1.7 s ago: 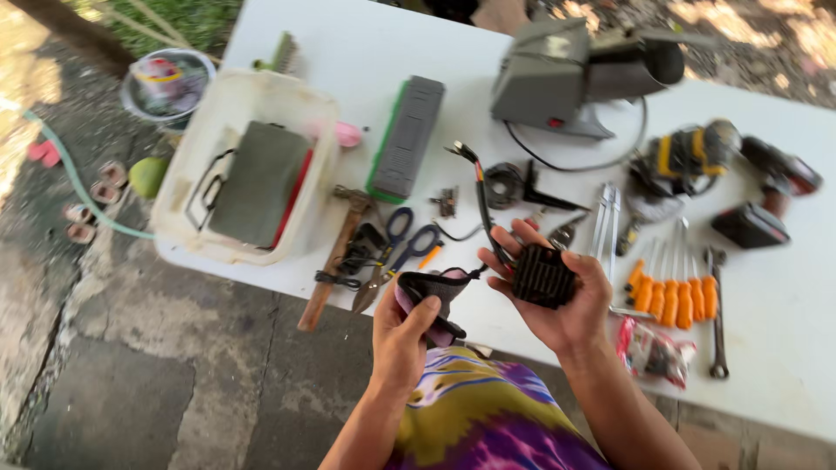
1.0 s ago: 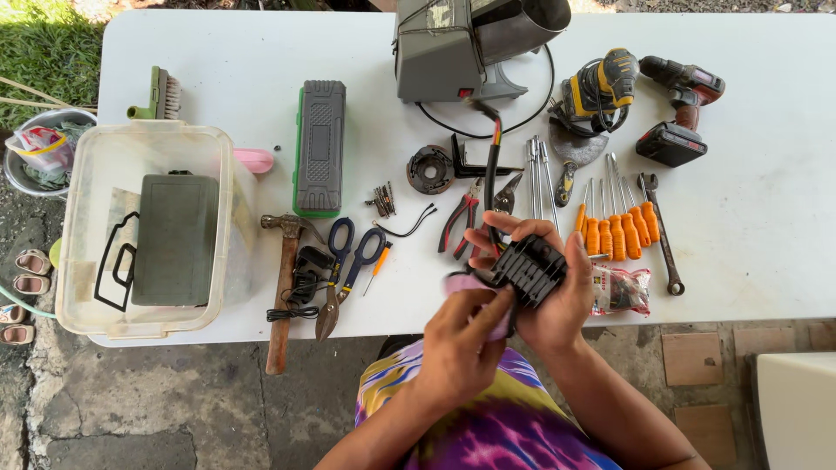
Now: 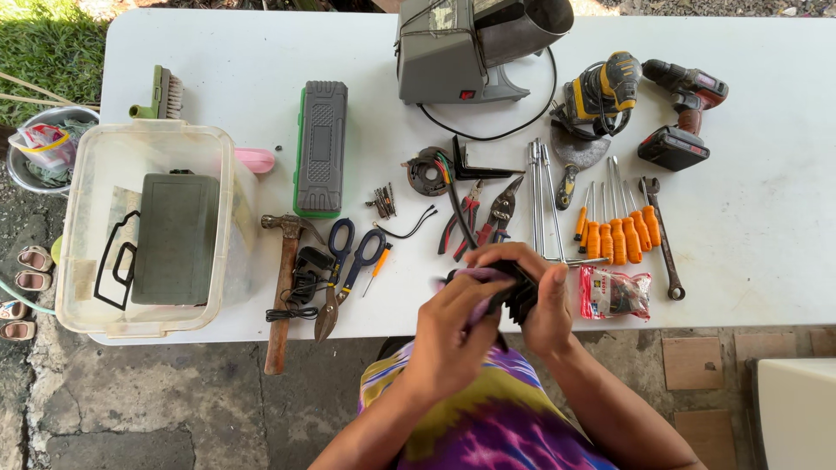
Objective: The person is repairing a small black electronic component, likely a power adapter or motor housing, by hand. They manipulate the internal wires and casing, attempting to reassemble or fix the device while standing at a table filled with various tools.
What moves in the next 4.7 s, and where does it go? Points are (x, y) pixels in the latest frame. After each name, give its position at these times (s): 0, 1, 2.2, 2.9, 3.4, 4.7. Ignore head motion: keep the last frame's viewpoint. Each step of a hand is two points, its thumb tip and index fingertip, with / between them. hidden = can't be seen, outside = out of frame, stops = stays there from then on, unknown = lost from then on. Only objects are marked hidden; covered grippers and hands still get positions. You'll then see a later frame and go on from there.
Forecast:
black finned voltage regulator with cable: (515, 290) (534, 275) (511, 319) (561, 286) (556, 279) (547, 280)
black and pink cloth: (481, 287) (434, 317) (442, 314) (503, 283) (502, 268) (498, 299)
left hand: (487, 319)/(502, 286) (418, 316)/(424, 310) (464, 309)/(468, 300) (531, 273)/(517, 268) (529, 252)/(519, 257) (509, 272)/(504, 273)
right hand: (568, 274)/(485, 262) (576, 230)/(522, 243) (551, 293)/(505, 282) (595, 261)/(563, 245) (592, 253)/(546, 253) (535, 271)/(526, 249)

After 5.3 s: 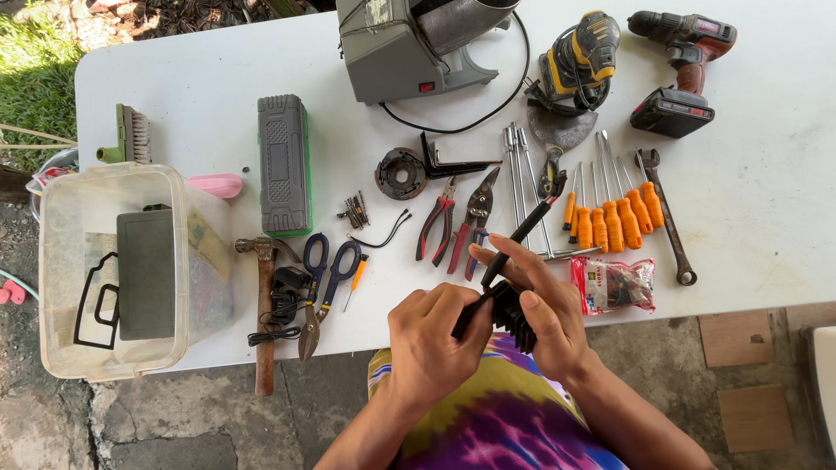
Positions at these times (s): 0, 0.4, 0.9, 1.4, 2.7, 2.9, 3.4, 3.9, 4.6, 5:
black finned voltage regulator with cable: (513, 315) (506, 315) (499, 318) (496, 324) (494, 320) (496, 317) (493, 309) (504, 288) stops
black and pink cloth: (469, 317) (462, 318) (458, 313) (443, 288) (450, 312) (450, 311) (450, 302) (444, 294) (471, 312) (444, 290)
left hand: (487, 303)/(475, 306) (485, 307)/(478, 299) (481, 296)/(473, 290) (480, 292)/(471, 292) (475, 283)/(467, 288) (477, 284)/(470, 290) (474, 276)/(466, 285) (479, 290)/(474, 299) (471, 281)/(463, 289) (477, 292)/(469, 298)
right hand: (526, 297)/(498, 238) (518, 297)/(491, 239) (509, 297)/(504, 266) (514, 285)/(491, 291) (514, 278)/(485, 292) (511, 275)/(484, 292) (511, 270)/(487, 277) (537, 240)/(491, 243) (539, 243)/(487, 259) (532, 246)/(485, 261)

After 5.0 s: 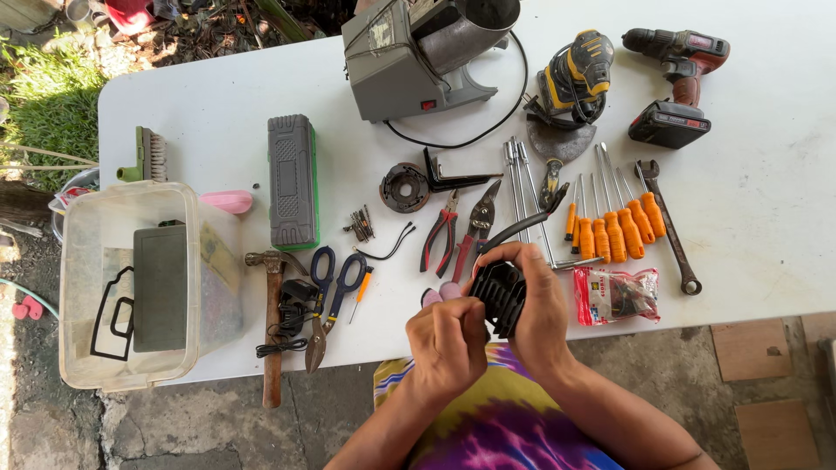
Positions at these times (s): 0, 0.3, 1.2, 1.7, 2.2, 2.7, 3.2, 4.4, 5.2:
black finned voltage regulator with cable: (499, 295) (493, 303) (506, 283) (498, 288) (493, 292) (482, 300) (481, 295) (504, 281) (499, 291)
black and pink cloth: (443, 296) (425, 301) (452, 347) (457, 336) (465, 342) (428, 310) hidden (467, 337) (480, 343)
left hand: (475, 299)/(467, 304) (393, 276)/(388, 278) (466, 330)/(454, 321) (472, 317)/(458, 311) (470, 310)/(472, 307) (467, 311)/(460, 316) (469, 306)/(462, 311) (455, 306)/(450, 310) (473, 302)/(464, 305)
right hand: (529, 253)/(484, 269) (513, 244)/(466, 273) (567, 250)/(498, 249) (555, 268)/(498, 253) (543, 276)/(491, 258) (538, 277)/(481, 267) (528, 275)/(474, 264) (555, 251)/(491, 253) (542, 280)/(505, 257)

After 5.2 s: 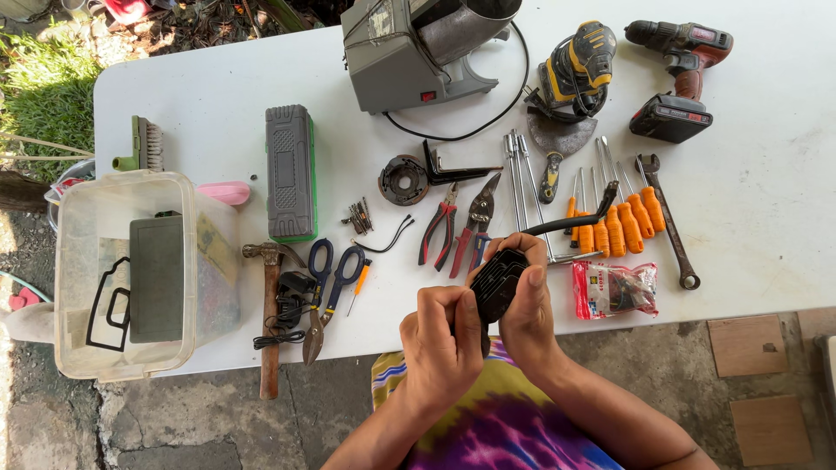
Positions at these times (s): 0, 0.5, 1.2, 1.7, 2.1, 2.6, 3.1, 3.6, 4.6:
black finned voltage regulator with cable: (498, 283) (500, 282) (485, 342) (496, 321) (496, 323) (492, 317) (523, 274) (544, 275) (557, 300)
black and pink cloth: (478, 336) (489, 342) (422, 277) (459, 321) (460, 324) (466, 342) (454, 310) (465, 342) (484, 332)
left hand: (471, 294)/(462, 298) (482, 302)/(474, 303) (478, 295)/(471, 291) (476, 304)/(464, 295) (478, 305)/(464, 299) (475, 289)/(459, 303) (527, 351)/(513, 352) (484, 336)/(468, 336) (507, 326)/(485, 312)
right hand: (541, 272)/(504, 250) (537, 275)/(504, 254) (475, 291)/(452, 306) (490, 268)/(467, 295) (491, 266)/(468, 296) (497, 265)/(466, 290) (561, 225)/(500, 250) (586, 232)/(498, 254) (608, 318)/(590, 272)

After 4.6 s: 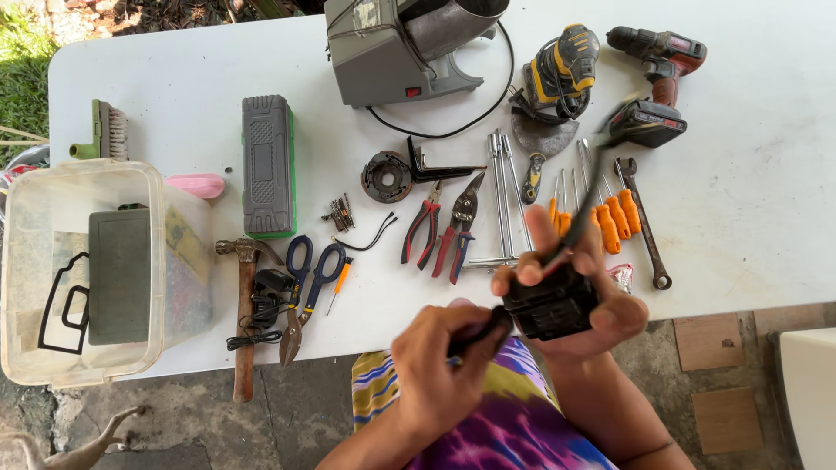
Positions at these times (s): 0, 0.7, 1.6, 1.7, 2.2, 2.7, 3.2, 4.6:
black finned voltage regulator with cable: (551, 303) (507, 328) (384, 369) (375, 372) (365, 377) (351, 375) (335, 361) (352, 348)
black and pink cloth: (475, 334) (464, 340) (335, 360) (302, 341) (289, 338) (313, 356) (277, 331) (267, 324)
left hand: (498, 328)/(478, 314) (477, 326)/(485, 307) (364, 382)/(366, 376) (364, 398)/(361, 394) (356, 389)/(347, 386) (334, 352)/(326, 336) (329, 356)/(315, 347) (333, 380)/(309, 389)
right hand: (601, 321)/(585, 275) (549, 344)/(503, 323) (426, 425)/(377, 348) (413, 432)/(372, 349) (413, 442)/(361, 362) (403, 429)/(346, 358) (373, 408)/(330, 336) (413, 363)/(346, 317)

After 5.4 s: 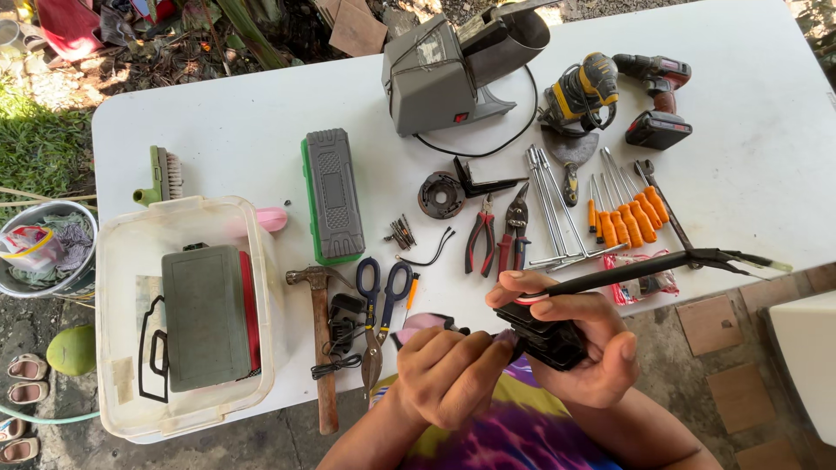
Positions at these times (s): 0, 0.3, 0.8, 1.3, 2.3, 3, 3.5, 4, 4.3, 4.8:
black finned voltage regulator with cable: (545, 336) (537, 335) (548, 334) (532, 318) (502, 306) (527, 295) (512, 305) (515, 307) (543, 291) (554, 305)
black and pink cloth: (435, 328) (447, 312) (449, 325) (452, 311) (472, 316) (479, 330) (478, 321) (479, 325) (479, 329) (473, 326)
left hand: (504, 343)/(502, 336) (509, 348)/(510, 340) (501, 347)/(503, 345) (497, 330)/(496, 326) (498, 308)/(478, 314) (485, 313)/(479, 312) (493, 311)/(487, 308) (510, 311)/(509, 300) (494, 324)/(495, 305) (519, 349)/(519, 333)
right hand: (629, 330)/(541, 315) (612, 328)/(523, 311) (637, 315)/(549, 313) (610, 293)/(521, 288) (547, 276)/(476, 270) (584, 259)/(509, 249) (567, 275)/(481, 262) (581, 317)/(506, 258) (631, 272)/(548, 235) (657, 287)/(570, 259)

